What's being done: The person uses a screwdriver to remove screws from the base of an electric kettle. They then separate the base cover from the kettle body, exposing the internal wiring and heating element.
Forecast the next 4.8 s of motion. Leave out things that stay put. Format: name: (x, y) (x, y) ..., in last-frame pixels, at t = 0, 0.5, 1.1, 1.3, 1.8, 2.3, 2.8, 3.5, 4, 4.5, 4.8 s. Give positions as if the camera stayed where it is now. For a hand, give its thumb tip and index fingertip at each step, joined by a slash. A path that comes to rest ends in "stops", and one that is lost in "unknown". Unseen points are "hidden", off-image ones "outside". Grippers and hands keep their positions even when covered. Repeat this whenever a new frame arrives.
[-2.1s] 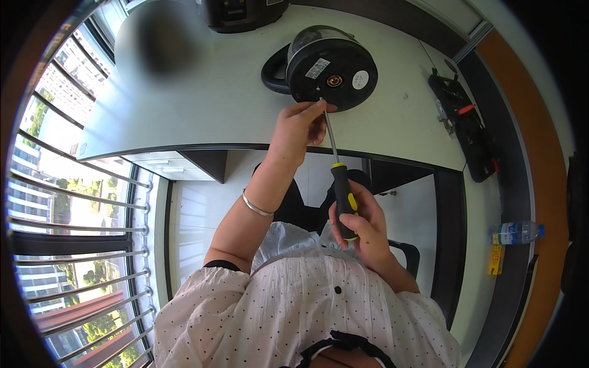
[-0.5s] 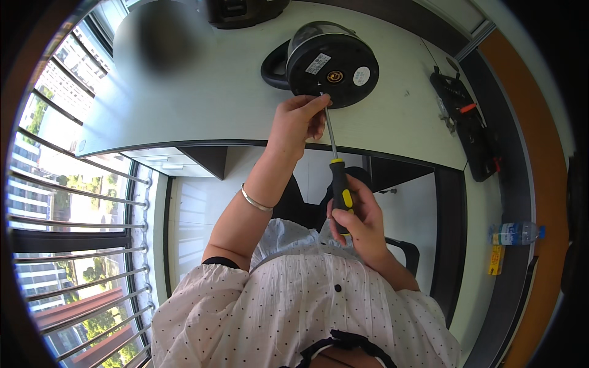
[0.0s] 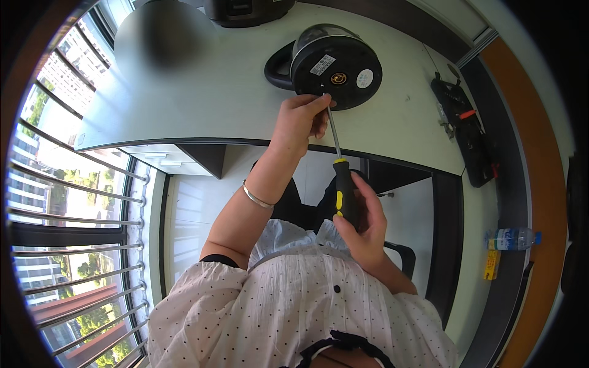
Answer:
black and yellow screwdriver: (341, 168) (336, 168) (338, 167) (337, 168) (339, 169) (340, 173) (365, 192) (448, 156) (447, 137) (444, 126) (440, 120)
small metal screw: hidden hidden hidden hidden (324, 92) (319, 89) hidden hidden hidden hidden (407, 100)
left hand: (327, 95)/(333, 106) (325, 94)/(332, 104) (327, 93)/(331, 104) (326, 94)/(333, 103) (316, 91)/(331, 98) (310, 88)/(328, 97) (309, 99)/(315, 103) (386, 125)/(379, 119) (391, 102)/(384, 97) (390, 99)/(387, 91) (401, 125)/(401, 115)
right hand: (334, 220)/(354, 174) (330, 216)/(337, 175) (336, 218)/(329, 183) (335, 217)/(335, 178) (335, 215)/(344, 176) (337, 221)/(346, 181) (355, 236)/(351, 198) (413, 171)/(423, 157) (414, 148)/(423, 139) (415, 138)/(425, 127) (416, 138)/(425, 125)

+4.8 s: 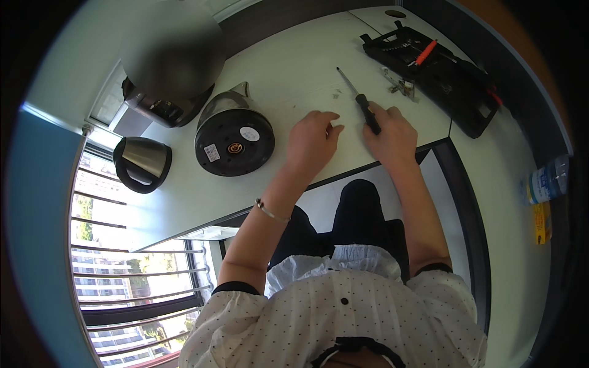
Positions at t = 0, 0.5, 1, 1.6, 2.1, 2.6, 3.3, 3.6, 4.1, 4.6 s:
steel electric kettle body: (227, 109) (227, 109) (227, 109) (227, 109) (228, 109) (225, 114) (220, 115) (232, 128) stops
round black kettle base cover: (235, 144) (235, 144) (235, 144) (235, 143) (235, 143) (233, 145) (236, 142) (238, 156) (248, 180) (245, 187)
left hand: (339, 129)/(335, 118) (275, 179)/(269, 169) (229, 169)/(201, 161) (231, 165)/(209, 155) (233, 166)/(212, 156) (233, 168)/(209, 153) (235, 168)/(209, 153) (235, 174)/(211, 162) (229, 187)/(216, 173) (232, 186)/(212, 174)
right hand: (370, 127)/(373, 106) (375, 124)/(386, 102) (383, 120)/(392, 100) (349, 126)/(341, 111) (337, 109)/(338, 96) (289, 111)/(293, 92) (253, 155)/(266, 104) (263, 170)/(265, 125) (287, 184)/(286, 168) (285, 195)/(284, 182)

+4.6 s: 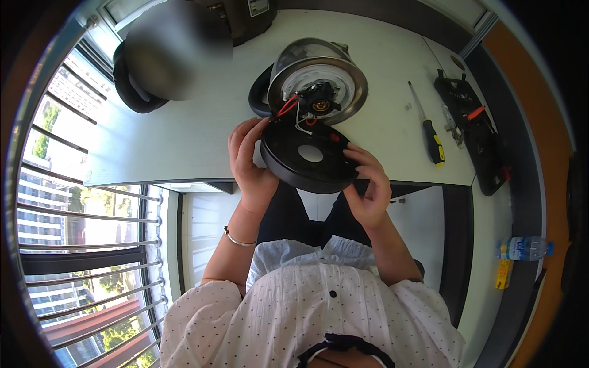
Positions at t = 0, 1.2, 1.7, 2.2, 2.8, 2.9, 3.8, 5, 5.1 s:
steel electric kettle body: (315, 81) (315, 81) (315, 81) (315, 81) (315, 81) (315, 81) (323, 83) (328, 75) (330, 72)
round black kettle base cover: (310, 155) (307, 155) (308, 154) (302, 153) (257, 155) (250, 153) (259, 142) (312, 143) (312, 143)
left hand: (277, 144)/(268, 120) (271, 143)/(260, 120) (273, 141)/(261, 117) (268, 145)/(257, 116) (232, 163)/(232, 138) (226, 156)/(223, 132) (232, 121)/(231, 109) (292, 70)/(290, 43) (294, 65)/(292, 40)
right hand: (340, 179)/(357, 168) (333, 179)/(347, 151) (332, 177)/(345, 152) (327, 186)/(339, 165) (277, 198)/(272, 183) (289, 183)/(289, 161) (363, 85)/(370, 70) (371, 66)/(364, 66) (372, 59)/(365, 60)

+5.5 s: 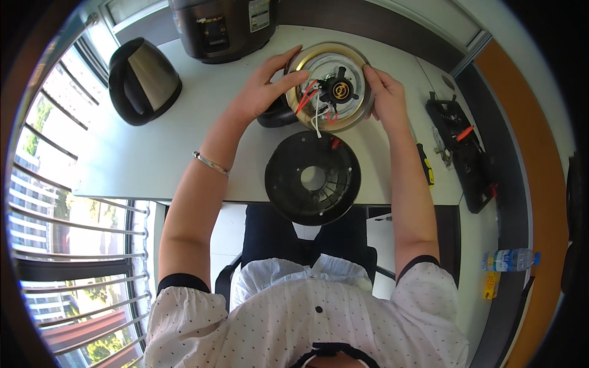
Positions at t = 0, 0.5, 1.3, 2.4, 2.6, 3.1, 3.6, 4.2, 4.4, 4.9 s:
steel electric kettle body: (329, 86) (327, 92) (322, 88) (320, 84) (318, 84) (315, 84) (325, 89) (329, 90) (331, 90) (330, 99)
left hand: (304, 75)/(299, 50) (295, 86)/(277, 70) (281, 78)/(285, 90) (284, 73)/(287, 86) (278, 73)/(282, 88) (277, 73)/(280, 90) (286, 78)/(288, 79) (291, 81)/(284, 72) (292, 82)/(286, 72) (292, 87)/(285, 72)
right hand: (366, 68)/(357, 73) (366, 75)/(356, 78) (370, 82)/(361, 83) (363, 92)/(364, 82) (361, 92)/(362, 83) (359, 97)/(362, 86) (365, 97)/(372, 92) (371, 95)/(375, 88) (369, 92)/(373, 86) (362, 102)/(367, 97)

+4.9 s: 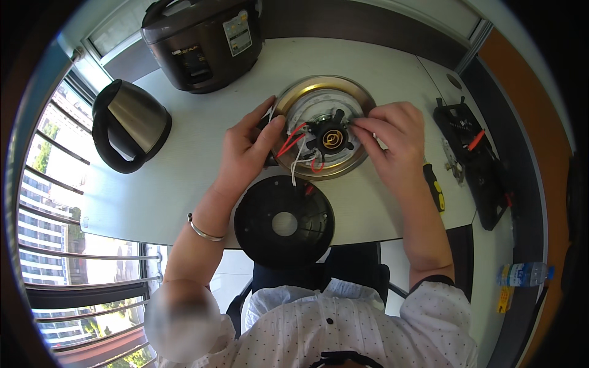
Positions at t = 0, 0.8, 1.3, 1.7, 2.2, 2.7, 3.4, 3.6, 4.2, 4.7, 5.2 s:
steel electric kettle body: (324, 126) (321, 127) (322, 128) (312, 128) (307, 124) (326, 127) stops
left hand: (278, 121)/(271, 101) (277, 121)/(270, 99) (273, 122)/(267, 102) (267, 118)/(268, 100) (264, 116)/(265, 103) (285, 122)/(278, 102) (288, 120)/(279, 102) stops
right hand: (359, 130)/(364, 125) (359, 134)/(363, 126) (356, 143)/(357, 130) (353, 148)/(358, 140) (350, 139)/(356, 133) (361, 143)/(361, 133) (363, 130)/(360, 123) (364, 131)/(361, 121) (367, 132)/(367, 126) (369, 138)/(367, 133) (363, 131)/(362, 125)

